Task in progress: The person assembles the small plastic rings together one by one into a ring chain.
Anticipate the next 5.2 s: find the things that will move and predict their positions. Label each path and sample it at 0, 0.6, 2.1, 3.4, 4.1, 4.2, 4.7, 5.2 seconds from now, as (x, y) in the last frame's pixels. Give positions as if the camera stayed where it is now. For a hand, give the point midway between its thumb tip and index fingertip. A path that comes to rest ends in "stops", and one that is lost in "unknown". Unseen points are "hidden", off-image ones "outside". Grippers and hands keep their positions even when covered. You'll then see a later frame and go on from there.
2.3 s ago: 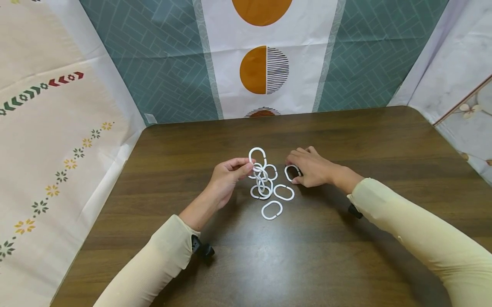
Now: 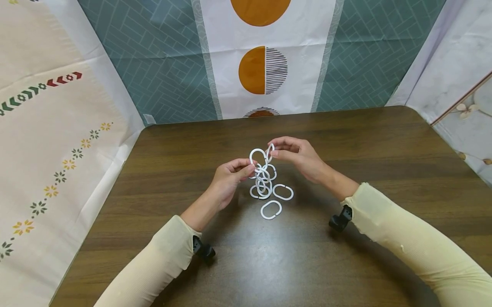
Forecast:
white plastic ring: (270, 153) (268, 154) (260, 161) (255, 158) (257, 159) (257, 160) (259, 162) (261, 163)
white plastic ring: (283, 193) (283, 193) (283, 193) (283, 193) (284, 192) (285, 191) (287, 184) (286, 155)
right hand: (268, 150) (266, 150) (258, 158) (280, 184) (279, 193) (279, 192) (281, 185) (282, 156)

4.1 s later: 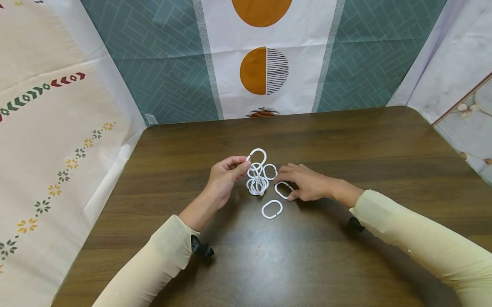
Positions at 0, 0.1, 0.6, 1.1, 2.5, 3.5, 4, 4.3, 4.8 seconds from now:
white plastic ring: (284, 191) (286, 190) (288, 184) (287, 155) (264, 158) (259, 164) (253, 158) stops
left hand: (247, 163) (247, 163) (250, 166) (252, 167) (255, 169) (253, 166) (246, 162) (244, 160) (242, 160)
right hand: (280, 193) (280, 191) (282, 185) (283, 155) (260, 158) (254, 166) (269, 147) (269, 155) (269, 170)

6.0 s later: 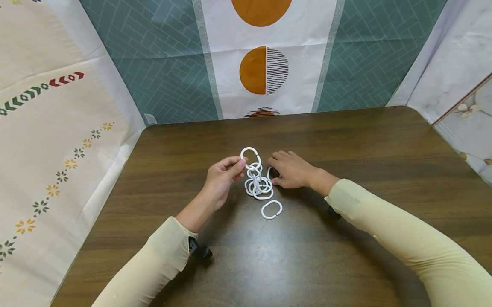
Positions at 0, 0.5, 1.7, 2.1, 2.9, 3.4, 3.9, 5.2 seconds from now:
white plastic ring: (273, 174) (274, 155) (264, 148) (259, 153) (255, 159) (251, 154) stops
right hand: (268, 175) (269, 156) (262, 146) (258, 150) (255, 155) (266, 156) (274, 169) (272, 210)

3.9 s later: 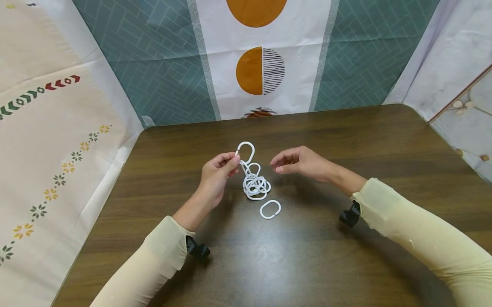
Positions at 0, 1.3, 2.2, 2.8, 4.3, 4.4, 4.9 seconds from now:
white plastic ring: (245, 153) (246, 156) (251, 158) (257, 160) (262, 165) stops
white plastic ring: (270, 209) (273, 205) (280, 174) (274, 151) (262, 160) stops
left hand: (237, 157) (238, 160) (242, 162) (247, 165) (253, 170) stops
right hand: (272, 169) (270, 210) (275, 176) (270, 153) (258, 161) stops

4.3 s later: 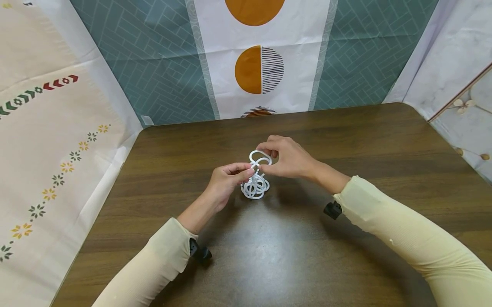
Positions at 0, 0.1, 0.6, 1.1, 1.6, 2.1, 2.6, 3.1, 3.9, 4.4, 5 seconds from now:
white plastic ring: (261, 159) (261, 159) (262, 160) (261, 154) (254, 157) (242, 152) (239, 153) (239, 154) (240, 156) (240, 156) (248, 160)
white plastic ring: (252, 170) (252, 170) (252, 170) (252, 170) (252, 170) (252, 170) (252, 170) (255, 170) (264, 173) (273, 166) (269, 144)
left hand: (251, 169) (251, 169) (250, 170) (247, 164) (251, 168) (235, 157) (232, 156) (231, 158) (231, 160) (232, 160) (240, 163)
right hand: (256, 161) (256, 161) (257, 161) (256, 155) (251, 159) (260, 154) (257, 163) (253, 172) (265, 173) (269, 162) (267, 138)

